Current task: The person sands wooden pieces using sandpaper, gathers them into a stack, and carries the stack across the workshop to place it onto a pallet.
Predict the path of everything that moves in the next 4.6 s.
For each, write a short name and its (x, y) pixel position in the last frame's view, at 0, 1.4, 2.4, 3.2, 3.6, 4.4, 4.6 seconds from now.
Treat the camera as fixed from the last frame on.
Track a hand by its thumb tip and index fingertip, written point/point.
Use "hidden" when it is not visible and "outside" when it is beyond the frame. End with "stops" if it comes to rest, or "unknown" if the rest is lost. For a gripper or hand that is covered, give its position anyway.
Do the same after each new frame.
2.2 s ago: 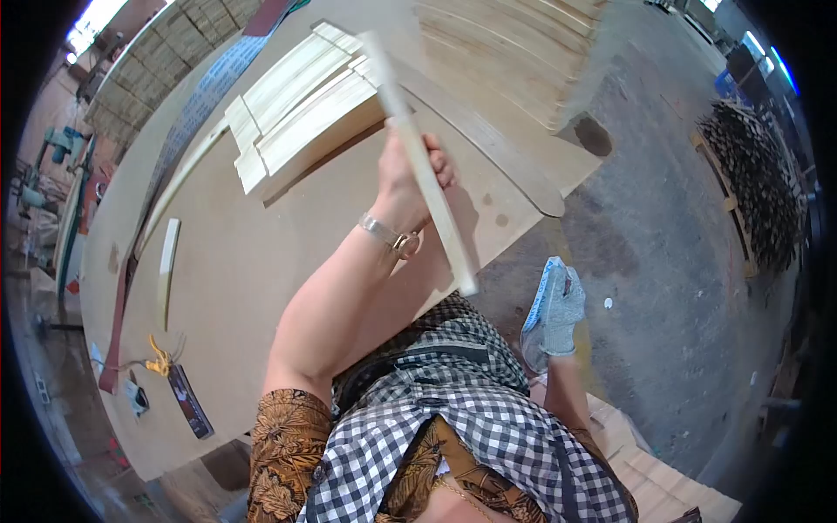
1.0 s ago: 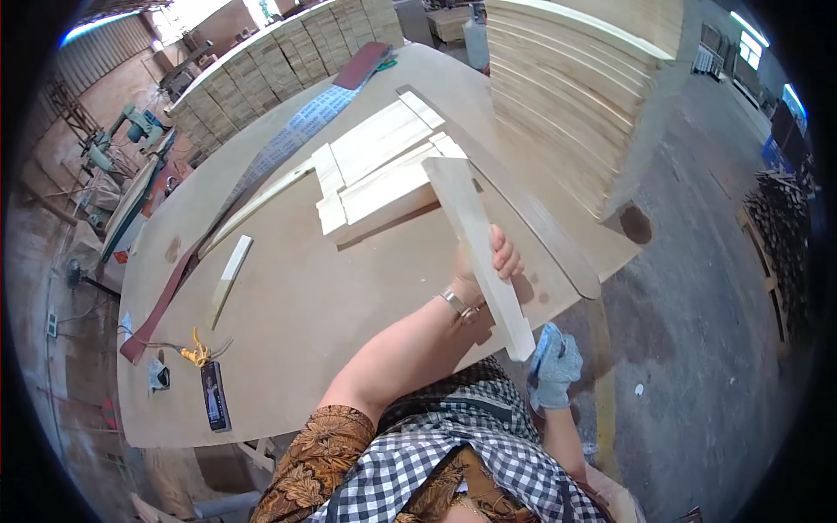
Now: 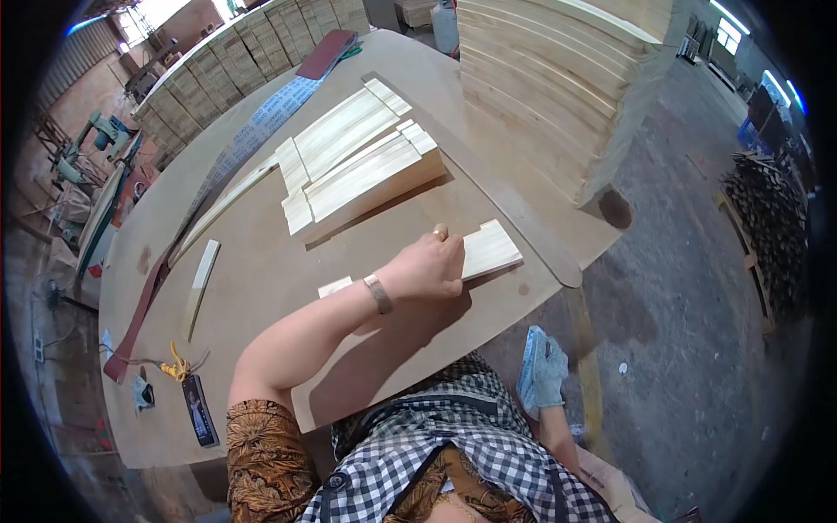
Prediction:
blue-backed sandpaper strip: (530, 366) (554, 343) (571, 324) (525, 254) (557, 377) (512, 234) (524, 257)
notched wooden piece: (432, 265) (478, 249) stops
notched wooden piece: (370, 191) (370, 191) (460, 284) (448, 289) (450, 291) (440, 286) (436, 289)
left hand: (463, 283)/(459, 245) (440, 239)/(424, 199) (447, 316)/(460, 295) (446, 310)/(453, 294) (447, 305)/(464, 281) (465, 311)/(453, 264) (464, 308)/(450, 263)
right hand: (536, 341)/(539, 339) (567, 304)/(566, 325) (579, 286)/(583, 280) (516, 225)/(534, 239) (561, 348)/(567, 358) (505, 212)/(523, 220) (508, 249)/(527, 248)

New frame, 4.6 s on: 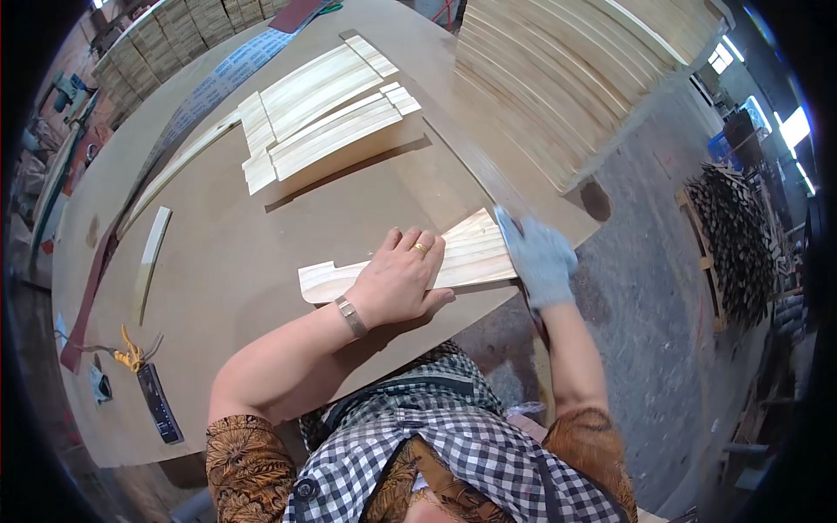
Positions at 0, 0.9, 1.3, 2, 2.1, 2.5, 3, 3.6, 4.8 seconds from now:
blue-backed sandpaper strip: (510, 242) (414, 286) (356, 296) (577, 276) (547, 317) (429, 360) (473, 346) (517, 334) (515, 287)
notched wooden piece: (418, 271) (376, 276) (412, 265) (456, 224) (443, 231) (433, 252) (431, 248) (424, 268) (462, 226)
notched wooden piece: (335, 144) (335, 144) (335, 144) (335, 144) (335, 144) (335, 144) (335, 144) (335, 144) (408, 277)
left hand: (448, 293)/(435, 242) (439, 307)/(445, 278) (450, 289)/(456, 262) (450, 221)/(437, 219) (445, 195)/(440, 203) (443, 228)/(429, 222) (451, 255)/(429, 221) (439, 281)/(435, 225) (435, 296)/(430, 241)
right hand: (497, 233)/(512, 232) (358, 256)/(389, 244) (278, 282)/(306, 271) (596, 207)/(588, 206) (556, 257)/(558, 268) (406, 344)/(447, 339) (451, 319)/(478, 314) (510, 292)/(538, 309) (502, 238)/(521, 244)

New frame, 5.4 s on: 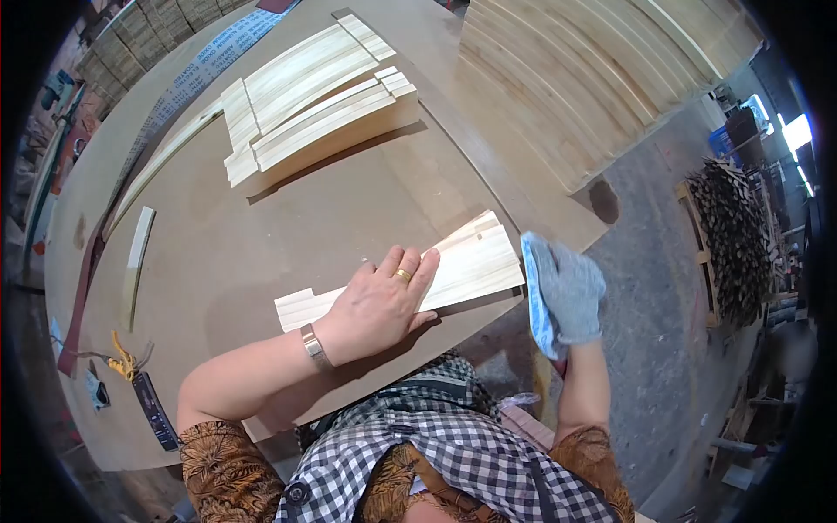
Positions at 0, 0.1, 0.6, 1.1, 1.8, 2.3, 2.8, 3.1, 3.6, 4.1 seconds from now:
blue-backed sandpaper strip: (535, 298) (526, 287) (528, 324) (502, 281) (559, 334) (550, 322) (526, 308) (517, 254) (541, 309) (531, 264)
notched wooden piece: (408, 284) (405, 282) (403, 281) (393, 293) (405, 285) (416, 276) (413, 289) (415, 291) (415, 290) (404, 294)
left hand: (429, 317)/(426, 254) (429, 316)/(426, 253) (429, 311)/(425, 250) (427, 318)/(424, 258) (431, 316)/(408, 267) (429, 293)/(440, 263) (441, 320)/(437, 261) (440, 319)/(434, 261) (441, 319)/(434, 261) (438, 315)/(425, 260)
right hand: (529, 254)/(538, 259) (511, 229)/(521, 235) (517, 277)/(535, 284) (476, 228)/(512, 240) (563, 282)/(575, 292) (555, 271)/(566, 285) (525, 255)/(530, 251) (508, 196)/(510, 195) (546, 249)/(546, 259) (517, 194)/(530, 199)

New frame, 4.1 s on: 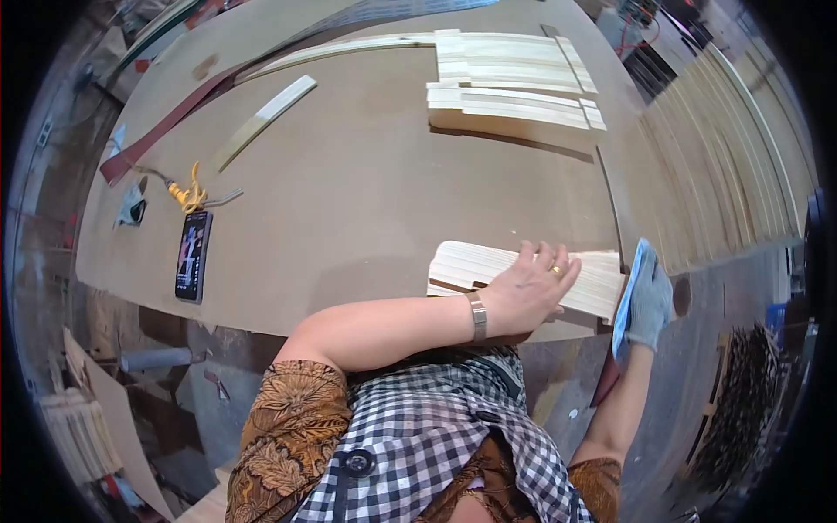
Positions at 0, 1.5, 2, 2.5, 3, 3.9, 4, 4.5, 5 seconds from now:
blue-backed sandpaper strip: (626, 307) (605, 344) (605, 343) (607, 342) (629, 331) (619, 318) (621, 294) (609, 382) (622, 369)
notched wooden piece: (527, 278) (538, 276) (606, 256) stops
notched wooden piece: (517, 118) (517, 118) (519, 115) (527, 150) (540, 264) (531, 263) (524, 264) (528, 261) (555, 275)
left hand: (555, 307)/(572, 257) (559, 303)/(573, 250) (540, 149)/(550, 104) (535, 152)/(549, 143) (562, 283)/(575, 241) (565, 298)/(579, 243) (563, 301)/(577, 244) (564, 296)/(583, 242) (580, 269)/(580, 256)
right hand: (648, 247)/(645, 259) (637, 303)/(632, 313) (635, 305)/(633, 308) (633, 303)/(631, 310) (657, 288)/(655, 288) (626, 256)/(627, 248) (624, 242)/(625, 229) (647, 331)/(648, 319) (660, 325)/(658, 311)

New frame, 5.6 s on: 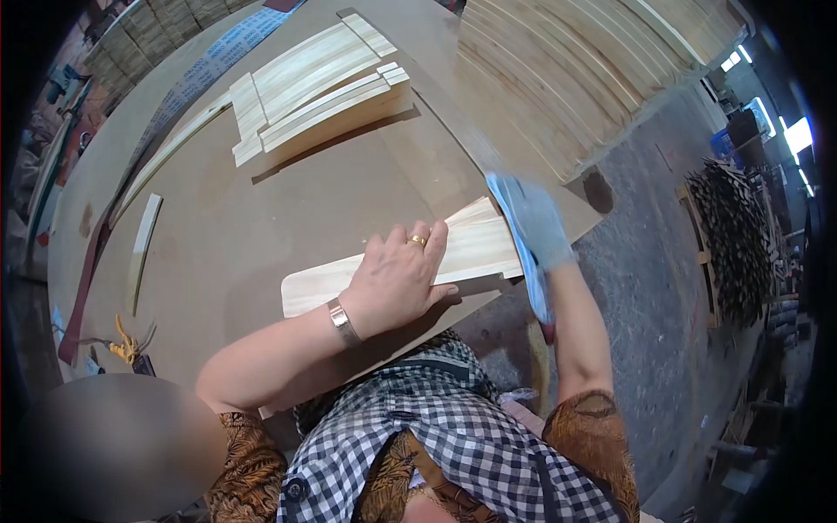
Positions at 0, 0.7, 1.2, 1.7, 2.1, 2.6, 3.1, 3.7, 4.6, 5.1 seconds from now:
blue-backed sandpaper strip: (523, 255) (527, 342) (519, 310) (496, 311) (494, 317) (517, 318) (515, 322) (537, 301) (500, 328) (524, 252)
notched wooden piece: (412, 265) (423, 254) (412, 260) (374, 257) (270, 309) stops
notched wooden piece: (327, 118) (327, 118) (327, 118) (327, 118) (327, 118) (330, 128) (327, 131) (360, 249) (368, 259) (362, 261)
notched wooden piece: hidden hidden hidden hidden (308, 102) (325, 113) (323, 118) (317, 127) stops
left hand: (447, 288)/(436, 227) (448, 279)/(422, 238) (420, 278)/(427, 218) (392, 272)/(398, 216) (391, 276)/(374, 195) (331, 128)/(335, 106) (333, 138)/(334, 101) (367, 274)/(389, 226) (384, 289)/(401, 232) (380, 281)/(399, 233)
right hand: (503, 196)/(498, 176) (534, 291)/(549, 266) (499, 264)/(506, 259) (464, 263)/(472, 242) (471, 265)/(486, 243) (506, 266)/(520, 254) (502, 272)/(514, 260) (545, 240)/(543, 244) (490, 271)/(492, 235) (522, 185)/(528, 182)

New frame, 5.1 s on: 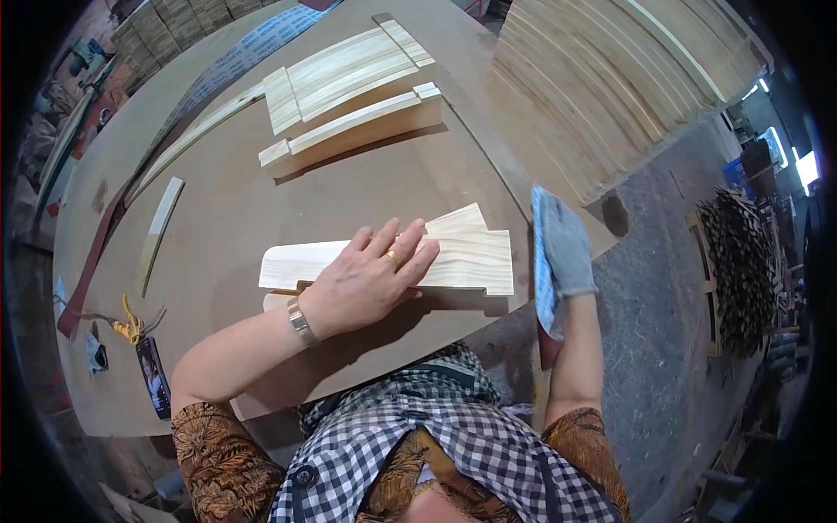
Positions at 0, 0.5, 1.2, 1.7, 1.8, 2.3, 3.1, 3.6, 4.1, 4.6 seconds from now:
blue-backed sandpaper strip: (543, 268) (519, 309) (522, 342) (524, 332) (527, 333) (347, 309) (318, 299) (428, 201) (592, 347) (473, 307)
notched wooden piece: (390, 264) (395, 255) (377, 258) (378, 257) (378, 257) (344, 259) (342, 271) (384, 245) (286, 177) (344, 221)
left hand: (408, 285)/(433, 241) (428, 277)/(428, 224) (424, 287)/(421, 224) (420, 274)/(429, 232) (424, 278)/(432, 232) (456, 256)/(470, 233) (460, 262)/(472, 245) (444, 263)/(441, 217) (257, 130)/(277, 96) (316, 190)/(321, 182)
right hand: (547, 204)/(551, 201) (523, 239)/(517, 226) (524, 279)/(525, 271) (532, 276)/(531, 262) (535, 277)/(534, 261) (255, 280)/(250, 226) (241, 280)/(268, 259) (351, 110)/(375, 109) (614, 279)/(604, 265) (468, 236)/(479, 224)

